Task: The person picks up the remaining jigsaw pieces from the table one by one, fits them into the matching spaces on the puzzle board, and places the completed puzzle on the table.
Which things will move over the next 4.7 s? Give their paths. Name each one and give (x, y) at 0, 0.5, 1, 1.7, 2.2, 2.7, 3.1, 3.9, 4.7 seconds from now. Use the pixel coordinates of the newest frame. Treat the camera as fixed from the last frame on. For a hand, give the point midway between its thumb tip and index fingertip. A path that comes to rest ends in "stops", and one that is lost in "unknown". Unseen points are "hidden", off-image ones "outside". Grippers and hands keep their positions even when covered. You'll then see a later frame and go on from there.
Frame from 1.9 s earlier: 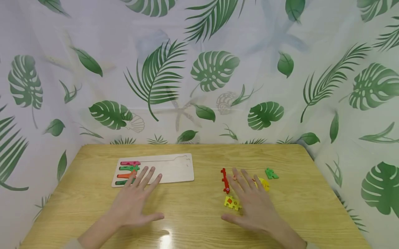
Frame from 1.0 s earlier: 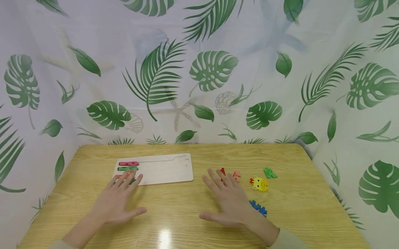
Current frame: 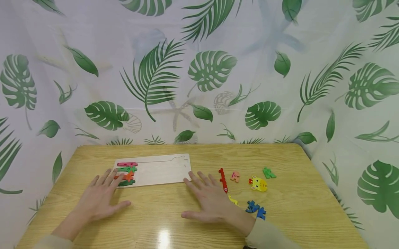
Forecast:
left hand: (140, 181) (139, 179) (139, 179) (139, 179) (138, 181) (139, 184) (139, 187) (138, 194) (135, 184)

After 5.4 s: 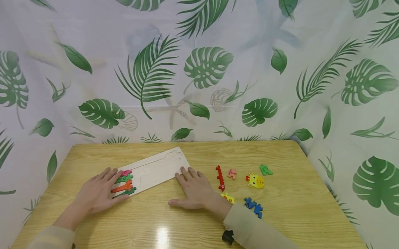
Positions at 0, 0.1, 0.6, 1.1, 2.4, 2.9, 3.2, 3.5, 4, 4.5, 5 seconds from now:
wooden puzzle board with colored leg pieces: (150, 172) (150, 172) (152, 172) (154, 174) (158, 177) (159, 178) (158, 178) (158, 178) (158, 178) (159, 179) (160, 181)

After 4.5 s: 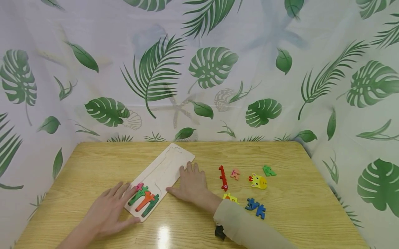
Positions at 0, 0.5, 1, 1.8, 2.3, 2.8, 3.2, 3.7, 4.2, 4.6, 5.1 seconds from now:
wooden puzzle board with colored leg pieces: (162, 178) (164, 180) (165, 182) (166, 186) (166, 188) (168, 189) (169, 190) (170, 190) (173, 191) (176, 192) (179, 193)
left hand: (151, 196) (151, 191) (153, 186) (158, 178) (162, 178) (164, 182) (166, 183) (166, 184) (170, 186) unknown
right hand: (183, 173) (186, 174) (187, 175) (189, 176) (190, 176) (191, 177) (192, 177) (191, 177) (194, 177) (196, 178) (198, 177)

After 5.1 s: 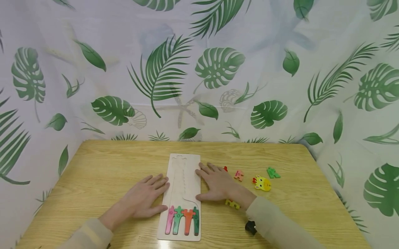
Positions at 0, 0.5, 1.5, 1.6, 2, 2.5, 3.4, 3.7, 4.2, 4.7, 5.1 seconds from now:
wooden puzzle board with colored leg pieces: (183, 192) (186, 192) (192, 192) (193, 192) (195, 193) stops
right hand: (202, 178) (204, 177) (210, 177) (210, 177) (212, 177) (214, 177) (222, 175) (228, 173) (239, 172) (248, 175) (252, 177)

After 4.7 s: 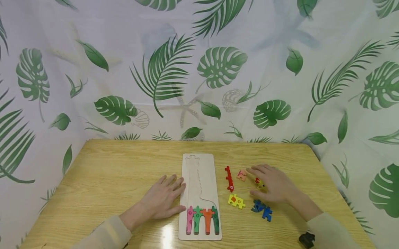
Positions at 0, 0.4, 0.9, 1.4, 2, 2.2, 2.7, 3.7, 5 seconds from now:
right hand: (250, 175) (254, 177) (256, 178) stops

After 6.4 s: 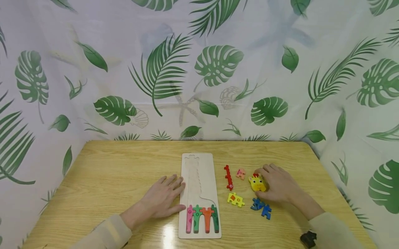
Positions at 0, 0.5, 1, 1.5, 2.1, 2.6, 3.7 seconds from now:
yellow giraffe head puzzle piece: (258, 183) (252, 177) (243, 176) (236, 175) (229, 175) (223, 173) (209, 171)
right hand: (256, 178) (251, 173) (243, 171) (237, 171) (231, 171) (225, 169) (212, 167)

